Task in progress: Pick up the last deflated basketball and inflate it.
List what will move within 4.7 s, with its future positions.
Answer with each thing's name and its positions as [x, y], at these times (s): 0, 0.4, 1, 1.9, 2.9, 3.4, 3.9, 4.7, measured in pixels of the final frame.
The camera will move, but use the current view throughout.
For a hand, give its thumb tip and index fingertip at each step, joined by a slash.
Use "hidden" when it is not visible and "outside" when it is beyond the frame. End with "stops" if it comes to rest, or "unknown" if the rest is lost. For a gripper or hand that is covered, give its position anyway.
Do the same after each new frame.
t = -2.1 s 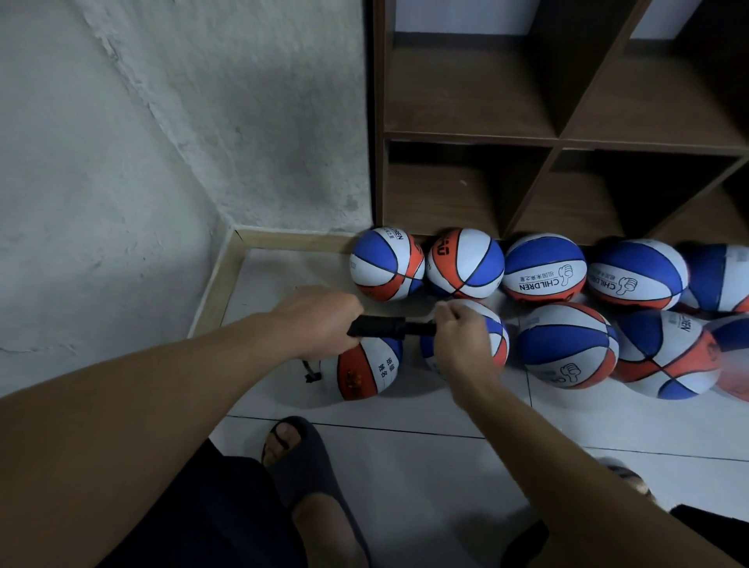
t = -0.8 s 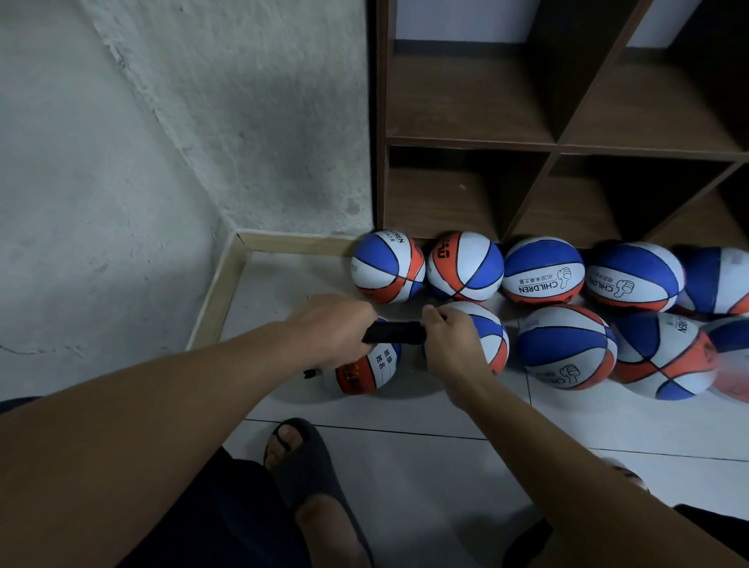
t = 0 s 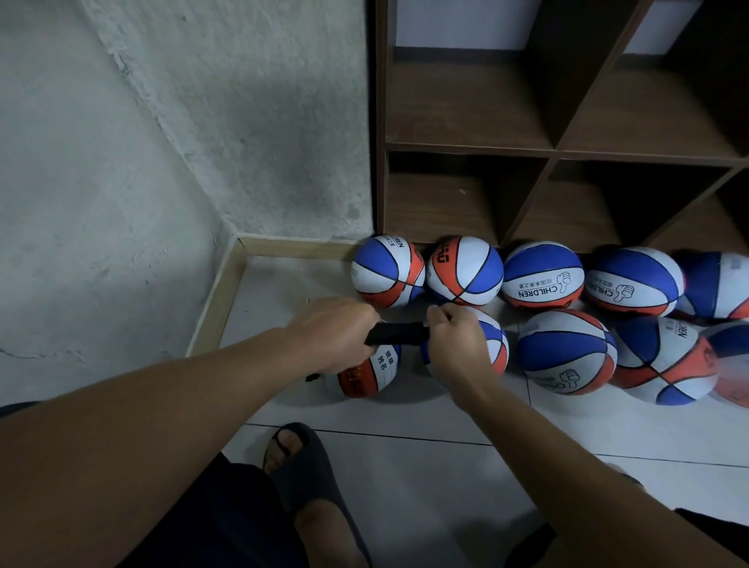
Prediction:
black hand pump with hose: [384, 334] [379, 337] [379, 328] [374, 320] [375, 321] [384, 330] [374, 323] [381, 330]
left hand: [370, 336]/[359, 342] [370, 341]/[355, 346] [362, 333]/[352, 339] [357, 327]/[350, 330] [361, 327]/[353, 333] [370, 332]/[359, 336] [359, 332]/[354, 334] [369, 333]/[360, 338]
right hand: [437, 310]/[435, 331] [428, 314]/[424, 335] [442, 308]/[443, 327] [472, 302]/[471, 312] [478, 299]/[477, 314] [431, 307]/[421, 323] [489, 303]/[487, 308] [429, 313]/[424, 328]

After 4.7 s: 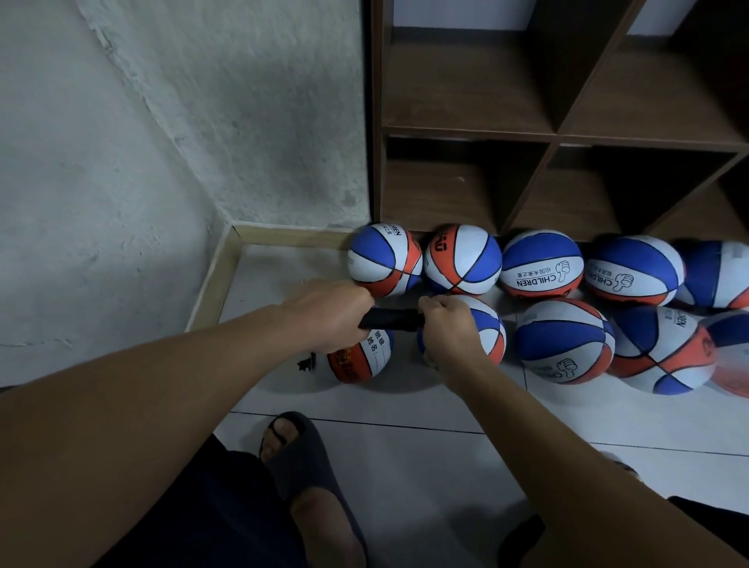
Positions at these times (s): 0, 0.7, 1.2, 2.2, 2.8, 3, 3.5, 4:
black hand pump with hose: [377, 319] [380, 313] [366, 311] [374, 315] [373, 315] [375, 322] [354, 301] [382, 321]
left hand: [364, 321]/[354, 327] [365, 318]/[356, 323] [358, 320]/[345, 322] [367, 324]/[348, 327] [364, 319]/[347, 326] [365, 325]/[350, 331] [350, 313]/[335, 317] [367, 324]/[357, 328]
right hand: [425, 302]/[421, 317] [432, 291]/[433, 307] [440, 291]/[440, 311] [426, 291]/[428, 314] [439, 299]/[440, 313] [420, 304]/[416, 319] [475, 282]/[476, 293] [436, 301]/[434, 318]

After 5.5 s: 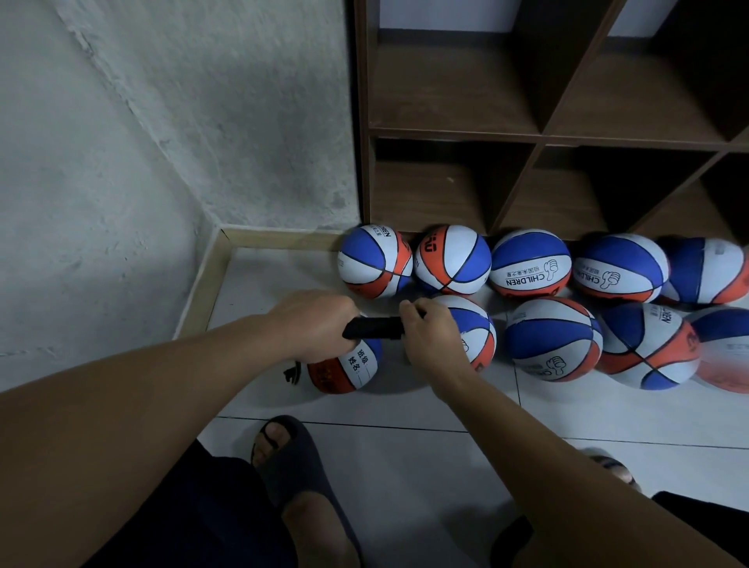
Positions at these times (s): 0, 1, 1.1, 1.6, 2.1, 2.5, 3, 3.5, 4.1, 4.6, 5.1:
black hand pump with hose: [363, 328] [362, 316] [361, 318] [348, 303] [365, 319] [347, 304] [367, 323] [349, 314] [366, 327] [341, 312] [362, 315]
left hand: [349, 334]/[333, 339] [349, 321]/[335, 327] [346, 323]/[332, 327] [337, 314]/[325, 319] [350, 322]/[337, 330] [348, 317]/[333, 323] [354, 324]/[341, 330] [347, 325]/[329, 326] [361, 336]/[345, 336] [342, 327]/[321, 325] [355, 317]/[336, 326]
right hand: [405, 301]/[406, 326] [411, 291]/[408, 313] [408, 293]/[406, 315] [468, 286]/[471, 295] [412, 294]/[409, 315] [471, 278]/[475, 288] [424, 302]/[418, 319] [446, 296]/[446, 311] [416, 306]/[412, 323] [453, 295]/[451, 306] [423, 289]/[422, 313]

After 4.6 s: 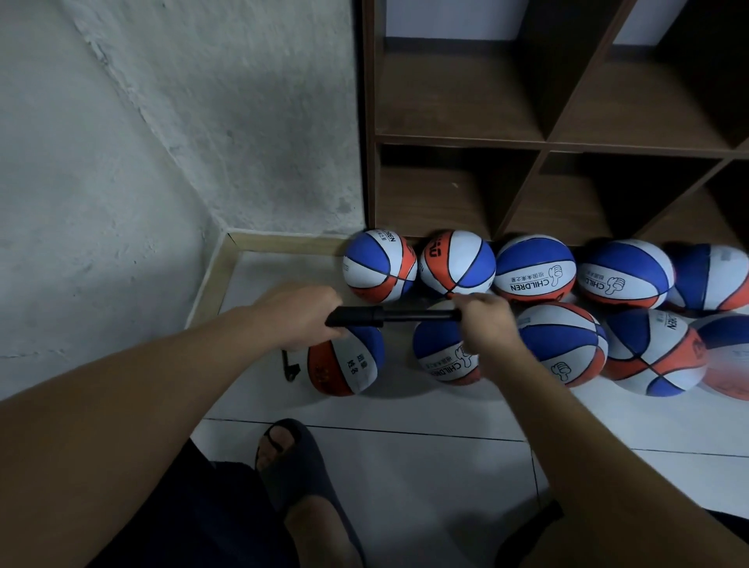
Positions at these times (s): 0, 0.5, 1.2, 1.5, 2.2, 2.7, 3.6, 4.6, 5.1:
black hand pump with hose: [346, 316] [367, 320] [346, 309] [361, 320] [351, 312] [360, 320] [353, 314] [353, 318] [365, 316]
left hand: [348, 331]/[327, 329] [360, 321]/[342, 330] [344, 321]/[324, 328] [363, 318]/[338, 330] [353, 324]/[330, 325] [360, 325]/[335, 330] [353, 325]/[330, 329] [347, 327]/[329, 332] [358, 318]/[343, 327]
right hand: [458, 300]/[456, 311] [428, 294]/[427, 318] [476, 285]/[478, 297] [441, 300]/[441, 317] [455, 288]/[457, 305] [423, 300]/[421, 318] [472, 290]/[476, 300] [448, 295]/[446, 313] [433, 293]/[431, 310]

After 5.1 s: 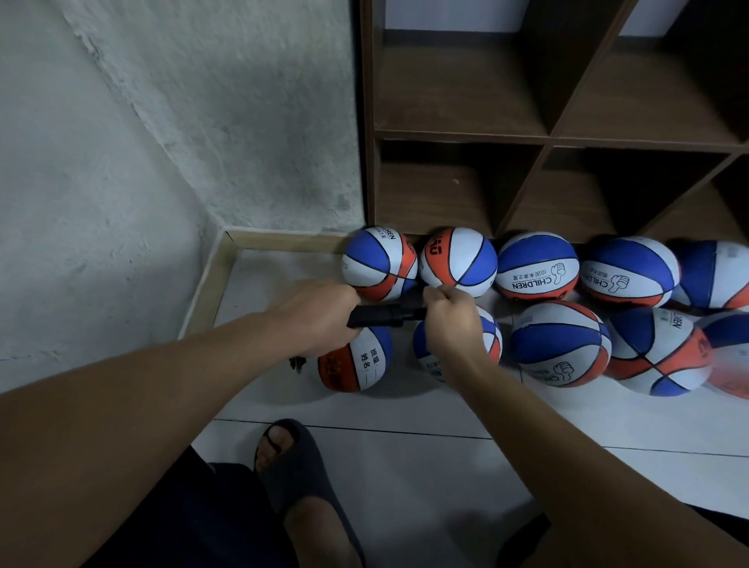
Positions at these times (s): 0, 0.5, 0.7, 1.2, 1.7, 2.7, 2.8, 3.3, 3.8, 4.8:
black hand pump with hose: [364, 316] [366, 322] [357, 314] [362, 313] [367, 321] [367, 327] [367, 328] [345, 307] [367, 309] [355, 309]
left hand: [357, 318]/[341, 328] [360, 325]/[341, 332] [346, 321]/[333, 328] [353, 318]/[336, 326] [357, 326]/[341, 333] [358, 329]/[341, 336] [357, 330]/[340, 336] [337, 318]/[323, 325] [354, 309]/[342, 317] [347, 312]/[332, 320]
right hand: [433, 292]/[431, 310] [415, 299]/[411, 317] [444, 291]/[439, 306] [447, 286]/[447, 304] [417, 294]/[409, 312] [415, 303]/[410, 323] [413, 304]/[409, 324] [472, 289]/[475, 301] [433, 290]/[427, 311] [442, 288]/[444, 304]

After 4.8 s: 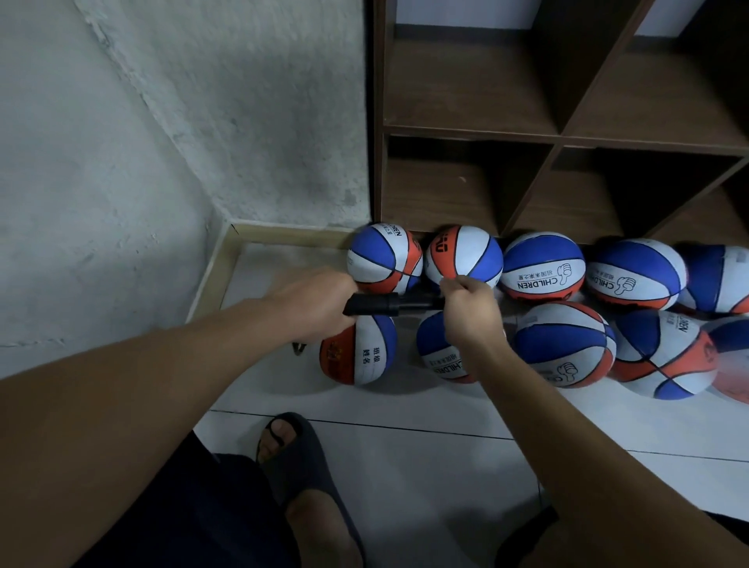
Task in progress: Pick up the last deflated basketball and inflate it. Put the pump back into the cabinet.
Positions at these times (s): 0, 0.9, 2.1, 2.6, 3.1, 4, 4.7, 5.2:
black hand pump with hose: [362, 305] [296, 275] [318, 295] [236, 242] [244, 260] [386, 244] [458, 154] [418, 178]
red, white and blue basketball: [356, 347] [336, 344] [367, 353] [367, 337] [370, 331] [364, 334] stops
left hand: [353, 307]/[338, 315] [289, 289]/[275, 295] [320, 319]/[312, 318] [229, 267]/[216, 262] [227, 279]/[219, 277] [352, 242]/[358, 241] [353, 127]/[349, 146] [403, 147]/[408, 185]
right hand: [449, 286]/[450, 302] [333, 328]/[330, 310] [348, 388]/[371, 313] [349, 372]/[362, 297] [352, 360]/[382, 283] [404, 272]/[401, 258] [483, 176]/[474, 215] [401, 210]/[408, 218]

